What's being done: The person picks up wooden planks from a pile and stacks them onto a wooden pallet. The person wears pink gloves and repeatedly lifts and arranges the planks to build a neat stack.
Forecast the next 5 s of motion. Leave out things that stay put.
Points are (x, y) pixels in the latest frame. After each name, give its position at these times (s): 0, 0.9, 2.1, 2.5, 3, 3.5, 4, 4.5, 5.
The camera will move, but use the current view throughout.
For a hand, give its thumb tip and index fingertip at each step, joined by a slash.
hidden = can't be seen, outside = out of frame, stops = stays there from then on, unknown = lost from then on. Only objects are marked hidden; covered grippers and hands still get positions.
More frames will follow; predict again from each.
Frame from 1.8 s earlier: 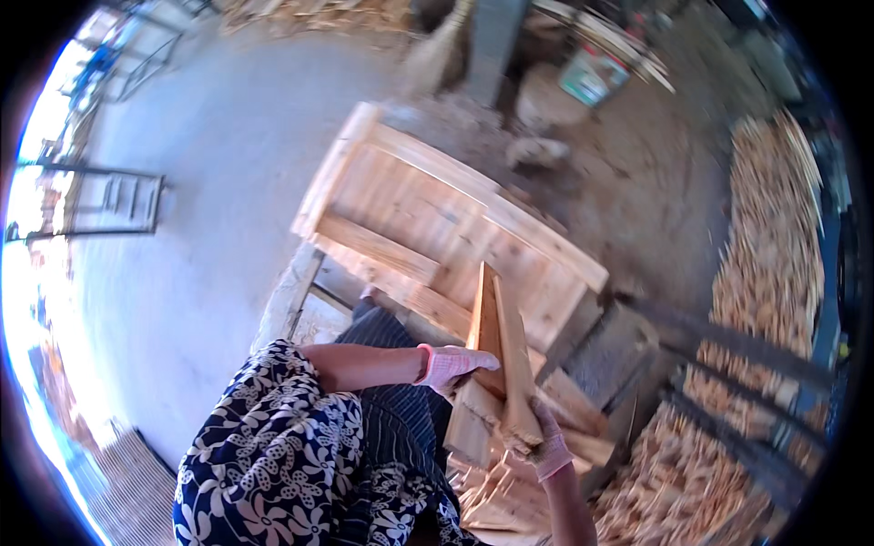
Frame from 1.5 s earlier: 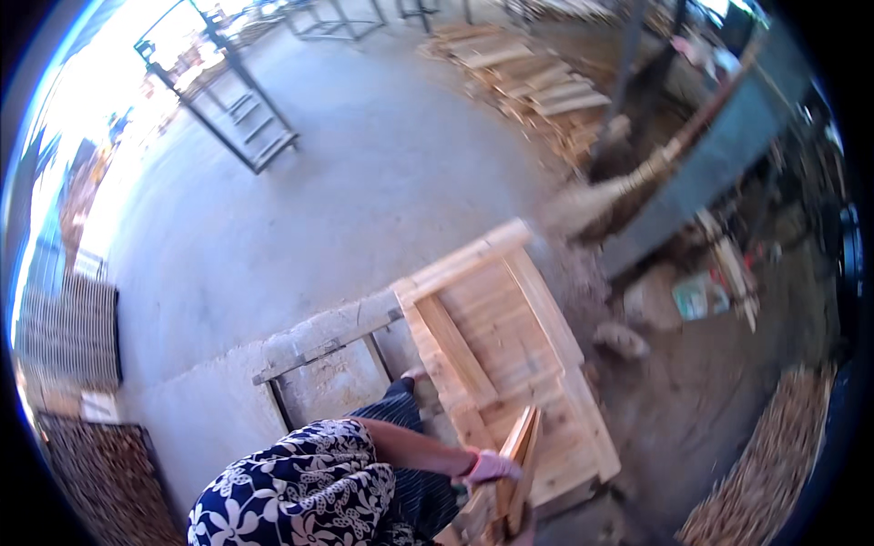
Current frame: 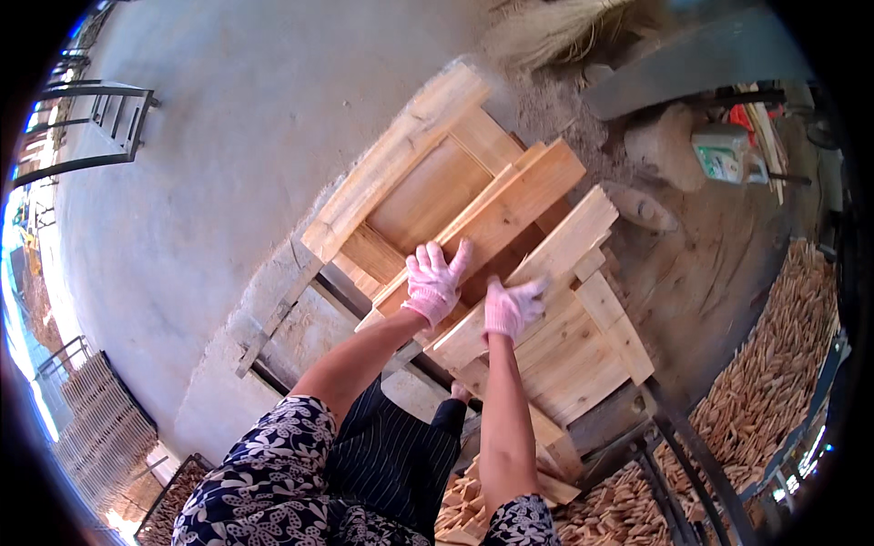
bundle of wooden planks: (526, 280) (561, 315) (518, 280) (525, 291) (491, 248) (486, 261) stops
reddish wooden plank: (481, 229) (415, 189) stops
pale wooden plank: hidden (464, 233) (440, 217) stops
left hand: (452, 291)/(458, 241) (434, 297)/(443, 257) (411, 156)/(396, 146) (413, 154)/(397, 144) (370, 146)/(367, 126) (473, 430)/(484, 423) (479, 518)/(493, 504) (505, 503)/(512, 479) (510, 494)/(504, 484)
right hand: (493, 282)/(548, 282) (523, 322)/(575, 322) (504, 273)/(560, 275) (523, 281)/(561, 290) (477, 250)/(518, 249) (461, 479)/(471, 476) (456, 516)/(447, 526) (482, 500)/(472, 495) (486, 490)/(487, 484)

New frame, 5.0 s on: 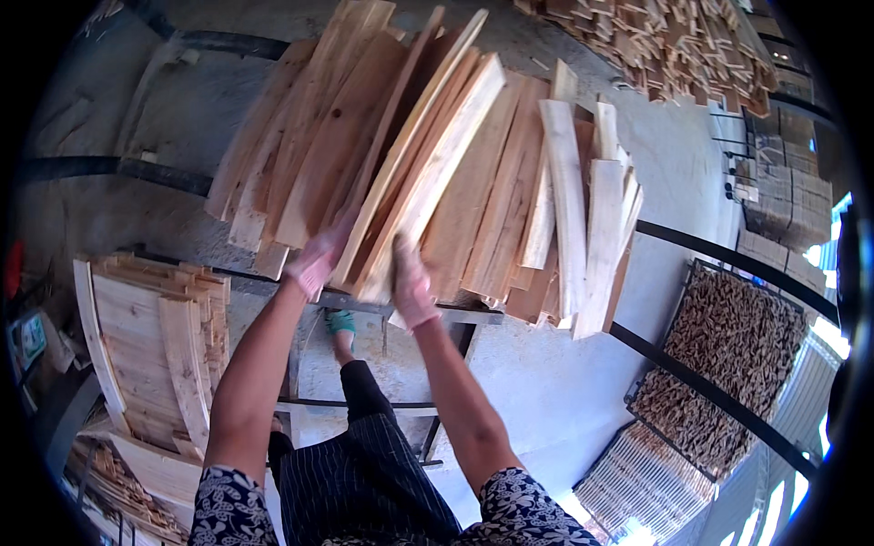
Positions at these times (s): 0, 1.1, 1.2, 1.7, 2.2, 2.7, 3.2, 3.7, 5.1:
thick bundle of wooden planks: (421, 171) (353, 316) (341, 316) (338, 382) (138, 358) (138, 359) (148, 427) (155, 430) (155, 430)
pair of pale wooden planks: hidden hidden hidden hidden hidden (151, 426) (190, 464) (186, 465) (175, 465)
left hand: (359, 228)/(365, 227) (284, 361)/(304, 354) (280, 352)/(298, 334) (338, 465)/(305, 407) (197, 429)/(162, 406) (191, 454)/(174, 441) (231, 487)/(221, 489) (199, 466)/(184, 476) (176, 459)/(173, 473)
right hand: (395, 254)/(401, 237) (415, 313)/(391, 306) (400, 316)/(372, 310) (371, 372)/(354, 366) (161, 294)/(175, 290) (159, 364)/(129, 328) (166, 429)/(136, 399) (168, 417)/(143, 395) (149, 404)/(132, 378)

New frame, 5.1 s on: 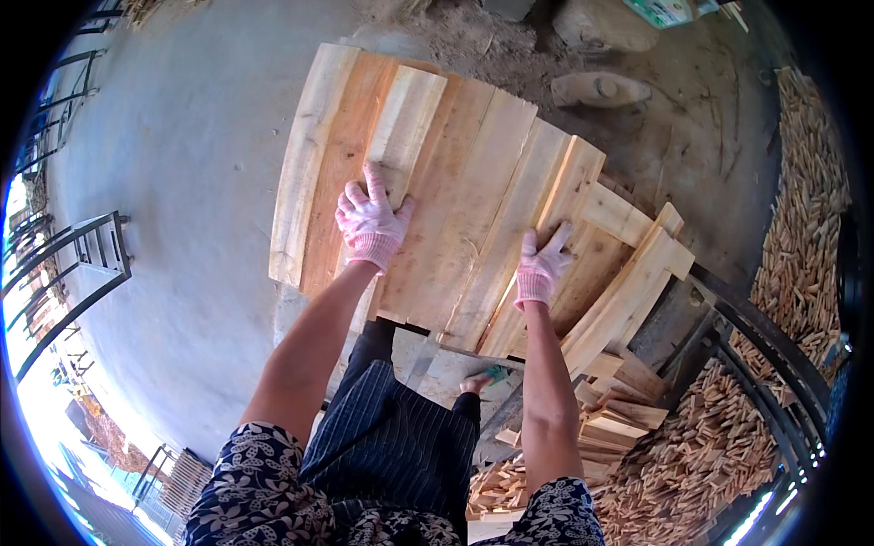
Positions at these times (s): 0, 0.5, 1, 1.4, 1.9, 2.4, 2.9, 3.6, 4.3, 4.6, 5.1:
pair of pale wooden planks: (389, 184) (261, 184) (281, 206) (351, 214) (351, 236) (347, 342) (371, 323) (367, 306) (368, 294) (390, 294) (406, 306)
pair of light wooden planks: (621, 303) (621, 303) (621, 290) (618, 290) (584, 212) (418, 117) (410, 112) (431, 112) stops
knotty wooden plank: (546, 246) (552, 252) (534, 267) stops
left hand: (409, 203)/(366, 164) (258, 169)/(253, 152) (296, 180)/(264, 159) (368, 215)/(326, 177) (377, 231)/(326, 191) (365, 345)/(358, 332) (385, 328)/(380, 322) (393, 292)/(353, 317) (345, 290)/(371, 276) (345, 284)/(355, 264) (383, 311)/(414, 282)
right hand: (530, 230)/(569, 225) (537, 237)/(570, 230) (596, 278)/(633, 271) (598, 285)/(640, 286) (568, 247)/(608, 205) (452, 141)/(434, 81) (432, 133)/(410, 78) (412, 249)/(403, 206) (430, 325)/(407, 298) (420, 314)/(403, 292) (475, 376)/(495, 358)

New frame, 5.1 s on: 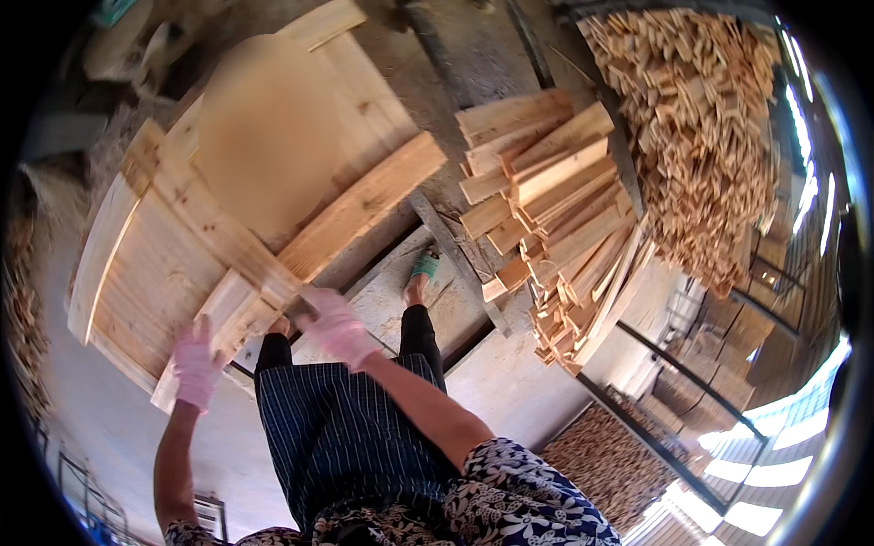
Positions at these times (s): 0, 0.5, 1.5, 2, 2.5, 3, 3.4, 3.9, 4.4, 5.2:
bundle of tan wooden planks: hidden (579, 185) (579, 180) (537, 234) (519, 244) (324, 148) (301, 152) (277, 153) (321, 130) (270, 175)
left hand: (220, 355)/(206, 318) (516, 221)/(514, 192) (521, 209)/(508, 191) (489, 283)/(470, 256) (500, 323)/(480, 283) (383, 244)/(346, 229) (323, 248)/(299, 249) (293, 194)/(284, 182) (364, 148)/(356, 134) (270, 174)/(255, 146)
right hand: (306, 320)/(308, 287) (536, 266)/(560, 280) (536, 212)/(545, 222) (513, 275)/(485, 270) (516, 301)/(494, 289) (379, 175)/(384, 155) (352, 166)/(371, 116) (318, 181)/(319, 127) (388, 146)/(411, 99) (284, 160)/(308, 117)

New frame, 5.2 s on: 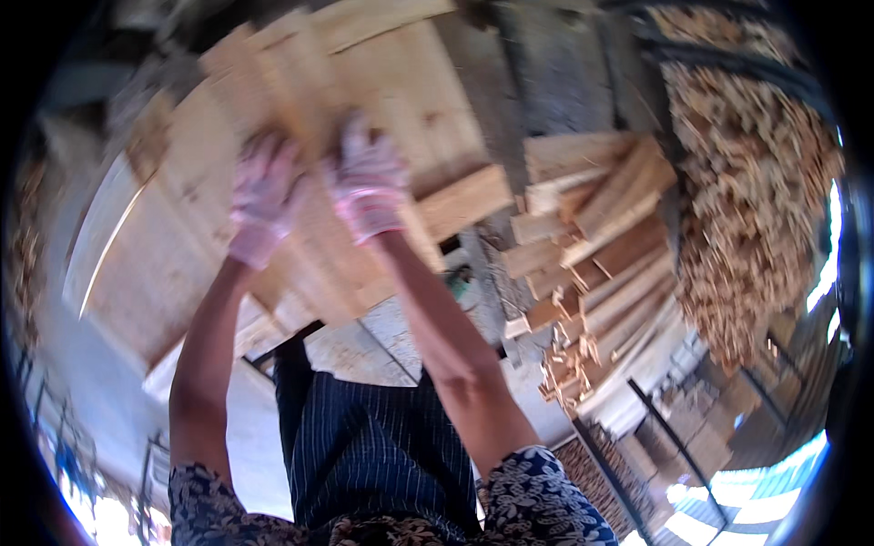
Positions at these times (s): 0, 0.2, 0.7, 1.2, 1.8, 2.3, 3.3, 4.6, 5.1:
bundle of tan wooden planks: (311, 184) (329, 172) (319, 167) stops
small bundle of wooden planks: hidden hidden (632, 207) (632, 199) (626, 186) (621, 210) (422, 115) (411, 100) (411, 100)
tan wooden plank: hidden hidden hidden hidden hidden hidden hidden (633, 200) (628, 225)
left hand: (311, 178)/(297, 141) (298, 175)/(288, 137) (580, 243)/(576, 211) (575, 222)/(579, 185) (584, 211)/(574, 176) (571, 241)/(569, 224) (293, 248)/(264, 248) (567, 167)/(565, 148) (573, 159)/(556, 133)
right hand: (330, 162)/(368, 116) (324, 160)/(355, 117) (577, 254)/(582, 253) (607, 246)/(621, 244) (586, 226)/(604, 235) (590, 247)/(604, 245) (445, 168)/(455, 125) (584, 188)/(606, 191) (602, 221)/(610, 224)

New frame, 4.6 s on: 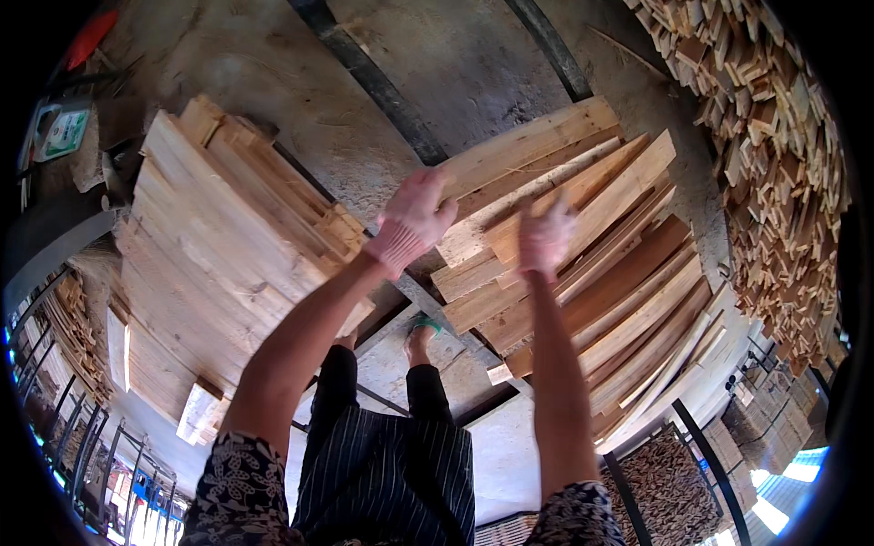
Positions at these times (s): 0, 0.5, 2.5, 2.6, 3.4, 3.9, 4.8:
bunch of pale wooden planks: (512, 157) (515, 154) (165, 386) (166, 385) (141, 395) (159, 378) (155, 391)
tan wooden plank: (608, 198) (618, 230) (159, 327) (169, 318) (169, 278) (169, 242) (156, 219)
left hand: (456, 199)/(449, 172) (506, 165)/(484, 135) (192, 406)/(183, 402) (194, 405)/(183, 402) (164, 385)/(132, 377) (170, 376)/(150, 380) (166, 384)/(144, 385)
right hand: (524, 204)/(566, 195) (575, 235)/(593, 234) (202, 337)/(162, 293) (211, 324)/(169, 282) (206, 294)/(169, 259) (198, 231)/(161, 233) (186, 211)/(150, 213)

